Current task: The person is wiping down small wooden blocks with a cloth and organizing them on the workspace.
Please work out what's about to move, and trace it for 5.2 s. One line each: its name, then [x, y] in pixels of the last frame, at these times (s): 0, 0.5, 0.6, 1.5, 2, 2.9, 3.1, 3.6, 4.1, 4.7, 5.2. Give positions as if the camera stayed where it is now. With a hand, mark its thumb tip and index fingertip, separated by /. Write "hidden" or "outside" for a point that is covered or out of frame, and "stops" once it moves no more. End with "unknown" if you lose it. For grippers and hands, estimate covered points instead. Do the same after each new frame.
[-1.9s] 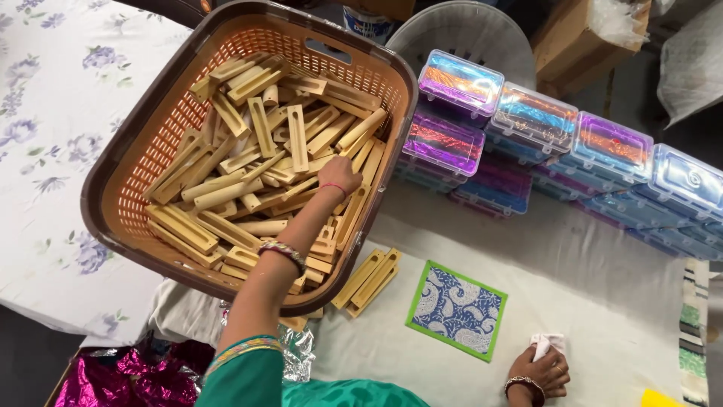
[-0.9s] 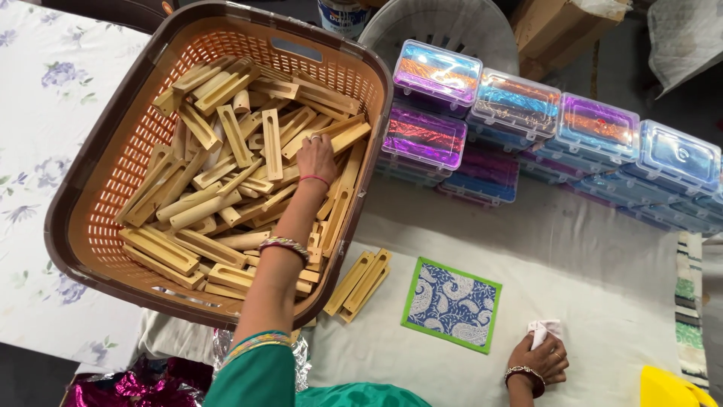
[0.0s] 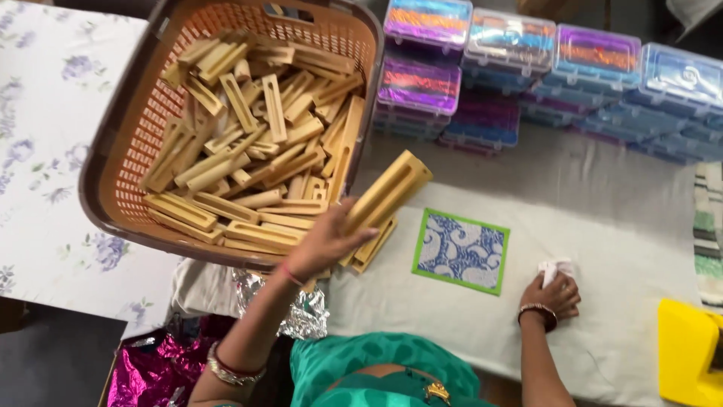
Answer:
white cloth: [556, 270] [551, 269] [549, 269] [561, 279] [533, 271] [437, 274] [462, 259] [433, 273] [459, 251] [455, 252] [466, 218]
bunch of slotted wooden blocks: [386, 194] [370, 205] [369, 206] [363, 227] stops
slotted wooden block: hidden hidden hidden [412, 232] [455, 253] [460, 255] [449, 262] [458, 257] [449, 262] [450, 258] [443, 251]
left hand: [377, 232]/[373, 209] [363, 233]/[353, 210] [359, 233]/[356, 205] [406, 258]/[396, 243] [439, 280]/[431, 257] [428, 279]/[431, 265] [434, 282]/[429, 267] [428, 281]/[418, 260] [434, 282]/[429, 267] [436, 283]/[431, 268] [424, 269]/[421, 255]
right hand: [541, 274]/[555, 278] [537, 275]/[551, 276] [536, 275]/[551, 276] [540, 286]/[557, 276] [531, 282]/[538, 269] [451, 274]/[445, 263] [468, 260]/[462, 258] [442, 289]/[431, 271] [467, 267]/[458, 245] [463, 271]/[451, 249] [472, 239]/[461, 221]

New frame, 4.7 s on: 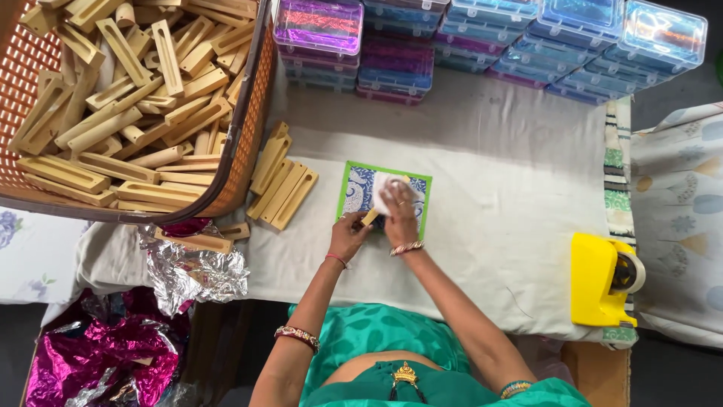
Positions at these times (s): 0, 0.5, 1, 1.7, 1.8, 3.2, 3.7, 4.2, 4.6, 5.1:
white cloth: [386, 193] [399, 160] [368, 199] [369, 192] [383, 166] [374, 184] [345, 210] [384, 174] [377, 191] [364, 201]
slotted wooden block: [384, 201] [377, 194] [377, 196] [371, 189] [369, 190] [363, 190] [373, 188] [367, 199] [370, 200] [379, 200]
left hand: [371, 227]/[366, 213] [356, 213]/[355, 201] [361, 225]/[357, 206] [354, 209]/[360, 220] [354, 207]/[360, 221] [337, 202]/[355, 217] [350, 215]/[354, 210] [356, 216]/[355, 208] [361, 226]/[355, 208] [361, 217]/[353, 188]
right hand: [396, 212]/[381, 189] [407, 182]/[394, 163] [384, 214]/[364, 197] [384, 205]/[366, 189] [396, 184]/[380, 167] [388, 186]/[377, 183] [361, 224]/[344, 209] [397, 188]/[385, 172] [392, 206]/[374, 187] [376, 222]/[362, 200]

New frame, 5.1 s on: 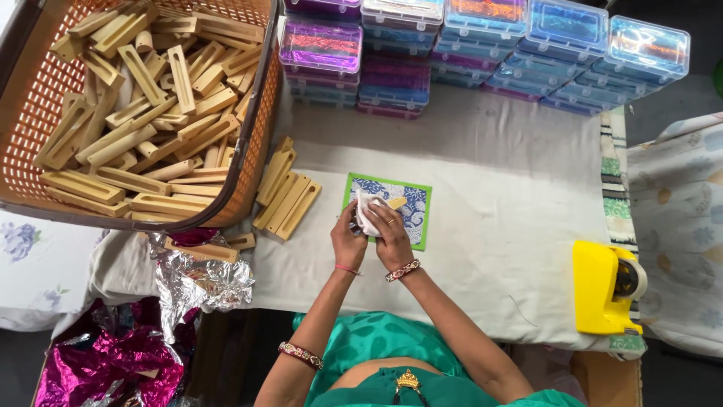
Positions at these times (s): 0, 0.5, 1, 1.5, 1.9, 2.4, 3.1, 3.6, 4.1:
white cloth: [367, 211] [395, 207] [397, 217] [400, 232] [380, 208] [358, 215] [357, 231] [369, 228] [410, 205]
slotted wooden block: [382, 210] [379, 217] [378, 221] [385, 215] [371, 223] [351, 226] [360, 224] [363, 225] [375, 217]
left hand: [365, 227]/[357, 200] [376, 230]/[362, 211] [375, 237]/[361, 206] [385, 220]/[383, 203] [380, 226]/[378, 207] [354, 238]/[338, 204] [352, 239]/[348, 223] [358, 240]/[350, 226] [364, 237]/[362, 216]
right hand: [380, 232]/[366, 211] [408, 224]/[397, 206] [409, 222]/[394, 213] [409, 237]/[403, 224] [384, 227]/[379, 207] [360, 225]/[359, 217] [366, 241]/[355, 230] [378, 237]/[366, 224] [415, 215]/[414, 202]

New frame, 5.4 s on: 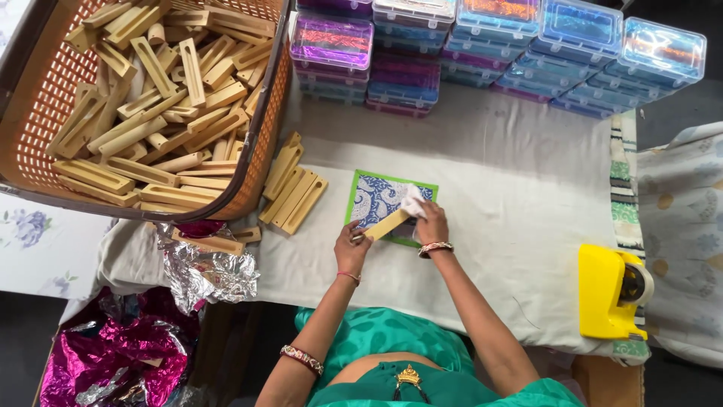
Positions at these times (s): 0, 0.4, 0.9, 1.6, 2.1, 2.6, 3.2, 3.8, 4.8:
white cloth: [412, 200] [379, 220] [408, 213] [417, 227] [388, 214] [403, 217] [408, 210] [392, 221] [393, 208]
slotted wooden block: [389, 223] [395, 220] [385, 226] [393, 226] [388, 229] [383, 231] [381, 226] [381, 223] [374, 217]
left hand: [371, 238]/[359, 221] [371, 237]/[365, 210] [375, 235]/[362, 222] [386, 236]/[368, 208] [392, 233]/[374, 188] [369, 243]/[362, 216] [368, 237]/[360, 220] [366, 239]/[364, 222] [350, 222]/[357, 230]
right hand: [422, 216]/[416, 197] [392, 236]/[379, 216] [412, 230]/[410, 209] [428, 235]/[416, 220] [393, 230]/[391, 210] [402, 227]/[405, 214] [418, 226]/[415, 208] [395, 229]/[395, 219] [390, 230]/[387, 206]

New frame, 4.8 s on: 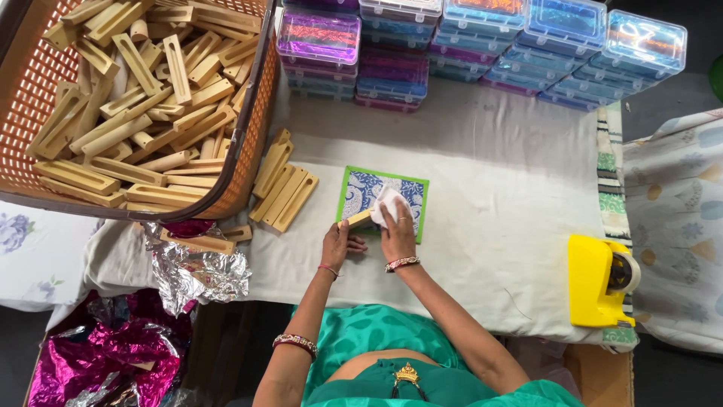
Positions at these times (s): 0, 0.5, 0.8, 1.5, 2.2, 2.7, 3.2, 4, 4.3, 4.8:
white cloth: [387, 205] [386, 197] [357, 225] [379, 218] [513, 232] [472, 233] [449, 233] [381, 220] [399, 203] [418, 188]
slotted wooden block: [368, 215] [367, 216] [371, 208] [366, 220] [488, 223] [490, 231] stops
slotted wooden block: [296, 203] [296, 203] [296, 203] [296, 203] [296, 203] [300, 199] [307, 210] [397, 203] [391, 209] [393, 209]
left hand: [344, 219]/[352, 228] [339, 217]/[357, 239] [338, 219]/[340, 242] [335, 214]/[355, 236] [309, 221]/[298, 212] [292, 231]/[278, 217] [305, 237]/[288, 227] [370, 235]/[367, 206] stops
right hand: [384, 227]/[382, 203] [390, 218]/[383, 195] [367, 244]/[353, 222] [388, 224]/[386, 207] [520, 228]/[527, 225] [475, 233]/[487, 224] [458, 248]/[454, 225] [396, 220]/[385, 214] [405, 206]/[403, 203] [424, 199]/[422, 182]

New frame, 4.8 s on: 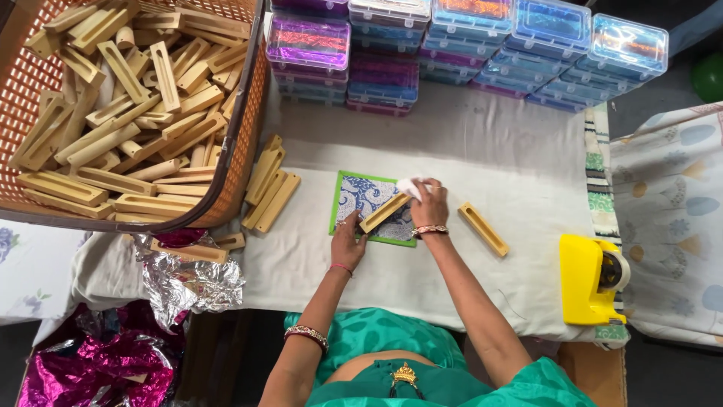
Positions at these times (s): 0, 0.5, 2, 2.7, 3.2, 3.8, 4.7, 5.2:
white cloth: [409, 189] [391, 199] [374, 189] [369, 201] [414, 230] [407, 221] [371, 208] [383, 193]
slotted wooden block: [385, 211] [382, 213] [371, 201] [380, 191] [373, 188] [377, 195] [377, 197] [367, 204]
left hand: [366, 238]/[359, 210] [364, 237]/[355, 208] [349, 218]/[355, 212] [359, 216]/[359, 213] [369, 224]/[353, 202] [369, 220]/[364, 219] [362, 224]/[363, 219] [355, 224]/[356, 218]
right hand: [415, 200]/[413, 183] [401, 215]/[390, 195] [385, 206]/[377, 184] [381, 209]/[369, 192] [414, 233]/[412, 222] [404, 223]/[410, 210] [385, 222]/[367, 204] [394, 204]/[380, 189]

